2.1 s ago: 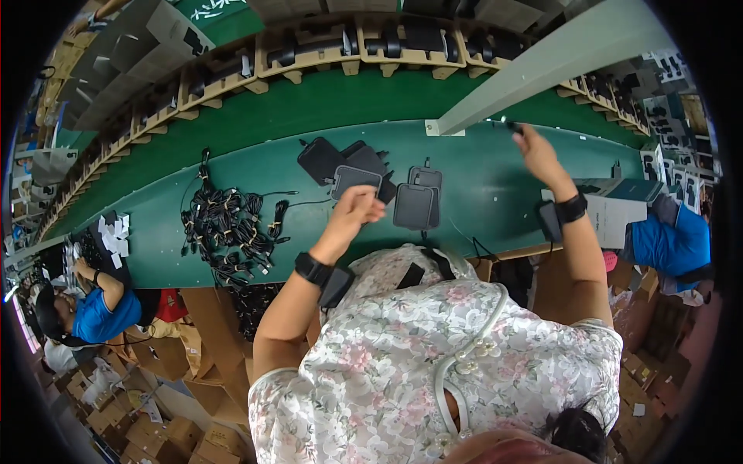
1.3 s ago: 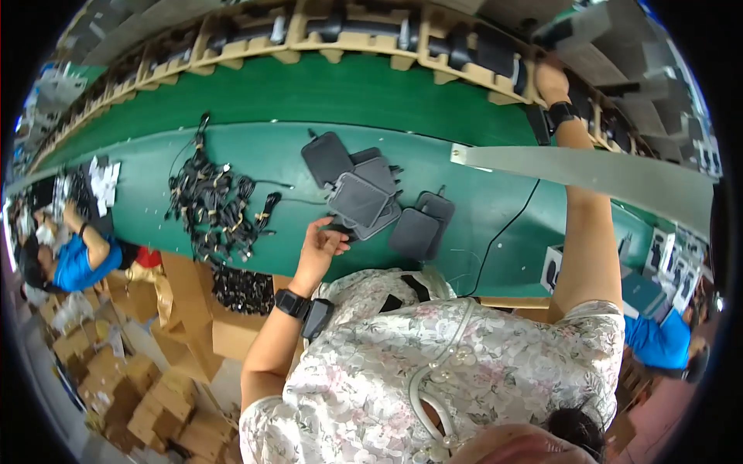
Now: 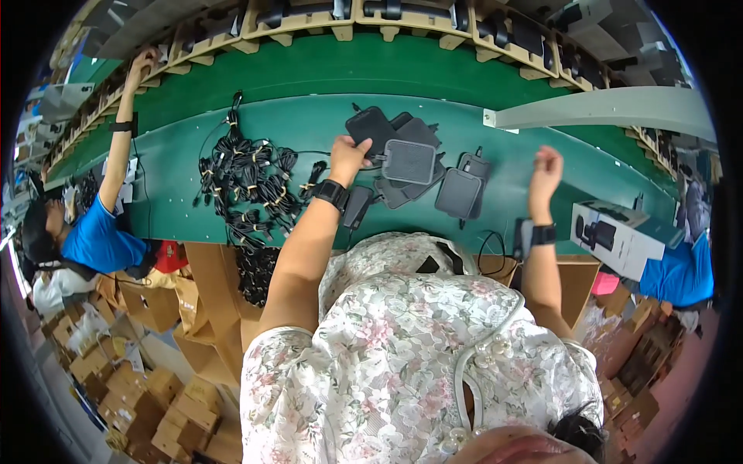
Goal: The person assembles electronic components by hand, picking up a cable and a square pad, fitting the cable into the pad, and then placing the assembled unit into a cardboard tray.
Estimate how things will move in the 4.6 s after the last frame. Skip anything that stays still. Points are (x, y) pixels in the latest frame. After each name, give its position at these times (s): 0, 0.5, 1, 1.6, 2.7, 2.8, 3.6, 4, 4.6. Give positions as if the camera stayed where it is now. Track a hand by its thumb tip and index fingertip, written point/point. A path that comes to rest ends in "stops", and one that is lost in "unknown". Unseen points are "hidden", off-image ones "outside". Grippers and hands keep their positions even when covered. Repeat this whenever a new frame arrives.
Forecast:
black square pad: (370, 128) (348, 170) (483, 0) outside hidden hidden hidden hidden hidden
bundled black cable: hidden hidden (290, 157) (289, 158) (344, 138) (341, 139) (393, 124) (412, 213) (429, 211)
left hand: (369, 140)/(353, 142) (351, 169)/(351, 173) (324, 174)/(330, 177) (297, 163)/(287, 154) (259, 138)/(213, 115) (271, 134)/(227, 108) (390, 127)/(416, 145) (414, 195)/(414, 217) (423, 225)/(421, 238)
right hand: (541, 152)/(542, 147) (393, 169)/(373, 154) (498, 4)/(505, 5) (438, 26)/(449, 16) (345, 136)/(341, 145) (344, 138)/(340, 147) (405, 120)/(410, 104) (411, 236)/(393, 184) (435, 229)/(433, 218)

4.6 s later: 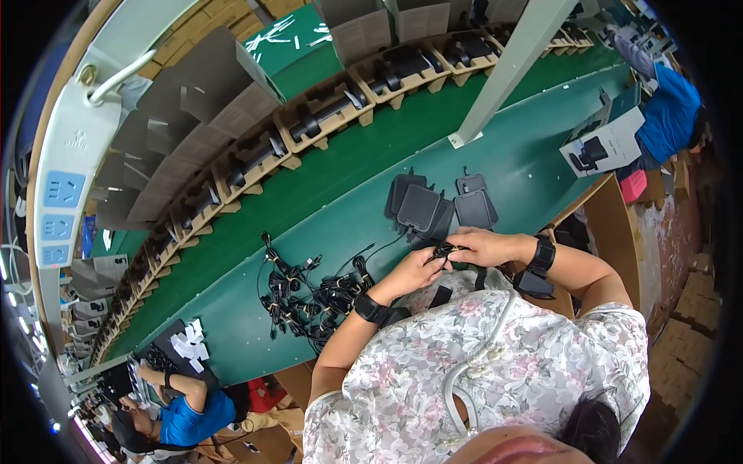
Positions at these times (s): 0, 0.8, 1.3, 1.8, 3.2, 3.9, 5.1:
black square pad: (418, 208) (418, 208) (418, 208) (418, 208) (502, 40) hidden hidden
bundled black cable: (361, 269) (361, 269) (361, 269) (361, 269) (339, 282) (432, 218) (442, 76)
left hand: (444, 261)/(447, 269) (421, 249)/(422, 248) (432, 263)/(432, 261) (427, 249)/(426, 248) (347, 292)/(335, 291) (434, 233)/(409, 211) (431, 237)/(426, 224)
right hand: (452, 259)/(448, 252) (483, 56)/(488, 57) (448, 50)/(448, 51) (422, 47)/(430, 46) (488, 57)/(488, 54) (434, 228)/(419, 207) (453, 72)/(453, 62)

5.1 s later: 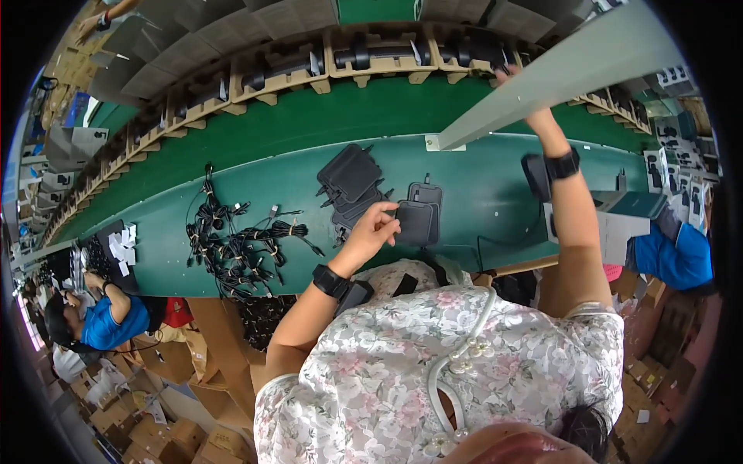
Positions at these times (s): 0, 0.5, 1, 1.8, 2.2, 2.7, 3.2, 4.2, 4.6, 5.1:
black square pad: (352, 174) (352, 174) (352, 174) (342, 165) (395, 168) (486, 68) (446, 47) hidden hidden hidden
bundled black cable: (287, 230) (287, 230) (287, 230) (287, 230) (287, 230) (287, 230) (287, 230) (316, 201) (355, 176) (419, 142)
left hand: (396, 224)/(397, 208) (375, 228)/(376, 218) (370, 220)/(371, 210) (344, 185)/(333, 169) (381, 181)/(384, 177) (350, 197)/(349, 190) (320, 243)/(318, 236) (320, 207)/(313, 194) (354, 194)/(344, 182) (392, 203)/(397, 201)
right hand: (500, 77)/(506, 68) (450, 37)/(458, 36) (452, 45)/(455, 35) (513, 152)/(508, 153) (405, 181)/(400, 163) (498, 86)/(502, 73) (448, 45)/(459, 32) (379, 193)/(373, 177) (357, 180)/(354, 171) (422, 135)/(408, 135)

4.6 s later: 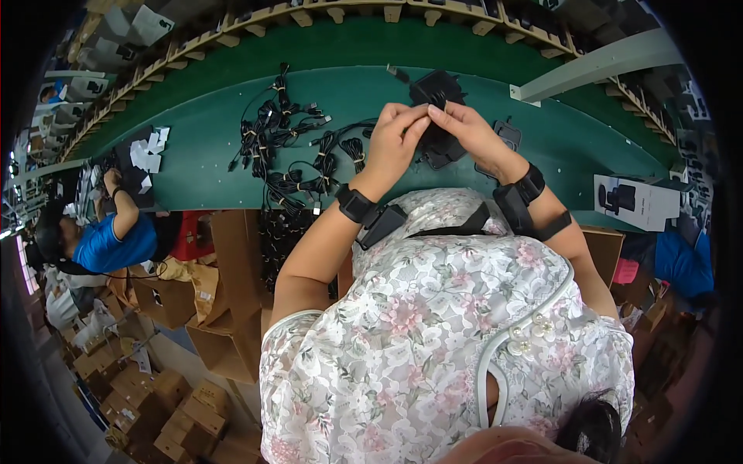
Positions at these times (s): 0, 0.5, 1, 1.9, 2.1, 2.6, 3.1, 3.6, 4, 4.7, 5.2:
black square pad: (435, 88) (435, 88) (435, 88) (435, 88) (435, 88) (435, 88) (434, 91) (438, 100) (419, 110) (592, 146) (536, 6)
bundled black cable: (432, 104) (511, 88) (496, 150) (561, 6) (546, 7) (555, 14) hidden hidden hidden hidden hidden
left hand: (425, 127)/(417, 110) (465, 152)/(470, 153) (471, 153)/(476, 148) (412, 190)/(414, 179) (409, 187)/(410, 177) (405, 131)/(399, 117) (410, 128)/(396, 100) (423, 135)/(402, 109) (406, 127)/(386, 113) (451, 140)/(453, 118) (398, 174)/(396, 157)
right hand: (433, 110)/(429, 104) (515, 82)/(498, 80) (510, 159)/(508, 139) (553, 5)/(559, 12) (540, 6)/(545, 11) (558, 18)/(561, 17) (548, 23)/(551, 20) (570, 26)/(571, 25) (607, 121)/(607, 123) (596, 144)/(598, 140) (545, 11)/(547, 5)

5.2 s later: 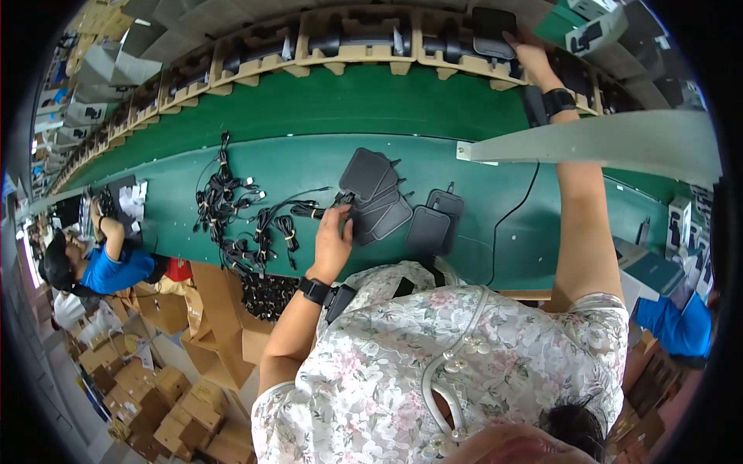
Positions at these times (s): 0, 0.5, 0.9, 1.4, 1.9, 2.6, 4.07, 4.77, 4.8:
black square pad: (493, 32) (571, 75) hidden hidden hidden hidden hidden hidden hidden
bundled black cable: (306, 210) (306, 210) (317, 197) (343, 220) (369, 208) (409, 235) hidden hidden hidden
left hand: (352, 220)/(349, 207) (290, 216)/(290, 208) (315, 194)/(316, 184) (356, 209)/(357, 194) (362, 178)/(381, 184) (410, 224)/(410, 220) (348, 234)/(346, 224) (354, 196)/(343, 178) (353, 198)/(343, 181)
right hand: (505, 35)/(508, 27) (569, 81)/(572, 80) (504, 187)/(501, 186) (365, 202)/(352, 186) (385, 187)/(387, 172) (422, 239)/(420, 218) (493, 27)/(497, 28) (515, 33)/(515, 22) (513, 35)/(515, 26)

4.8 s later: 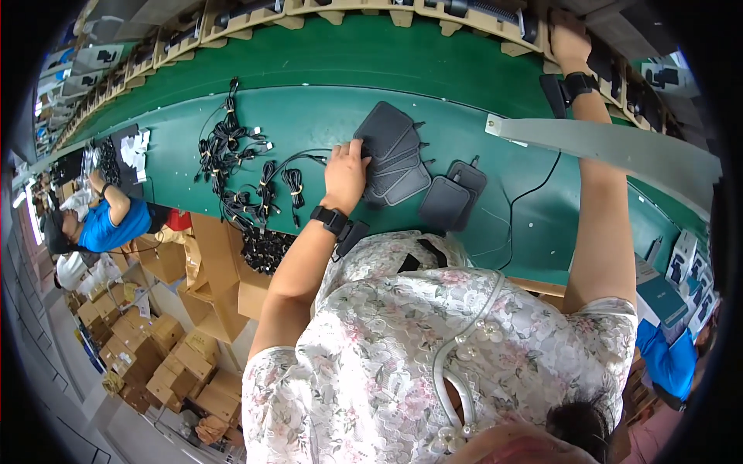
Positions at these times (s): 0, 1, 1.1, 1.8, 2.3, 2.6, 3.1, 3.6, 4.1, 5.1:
black square pad: (382, 129) (462, 138) (478, 110) (563, 9) (554, 12) hidden hidden hidden hidden hidden
black square pad: hidden (383, 133) (383, 133) (383, 133) (383, 133) (383, 133) (383, 133) (384, 124) (450, 69) hidden
bundled black cable: (294, 187) (294, 187) (294, 187) (294, 187) (294, 187) (301, 176) (305, 171) (309, 166) (315, 158) (301, 166)
left hand: (369, 156)/(360, 137) (418, 171)/(424, 168) (405, 167)/(411, 161) (367, 188)/(373, 185) (341, 177)/(342, 171) (315, 157)/(308, 147) (329, 144)/(318, 127) (330, 174)/(314, 153) (326, 162)/(311, 146) (320, 157)/(326, 145)
right hand: (558, 17)/(561, 8) (475, 146)/(472, 156) (486, 122)/(486, 135) (573, 22)/(582, 25) (550, 17)/(563, 19) (435, 103)/(434, 96) (431, 126)/(430, 115) (408, 125)/(396, 87) (461, 63)/(472, 58) (387, 75)/(381, 44)

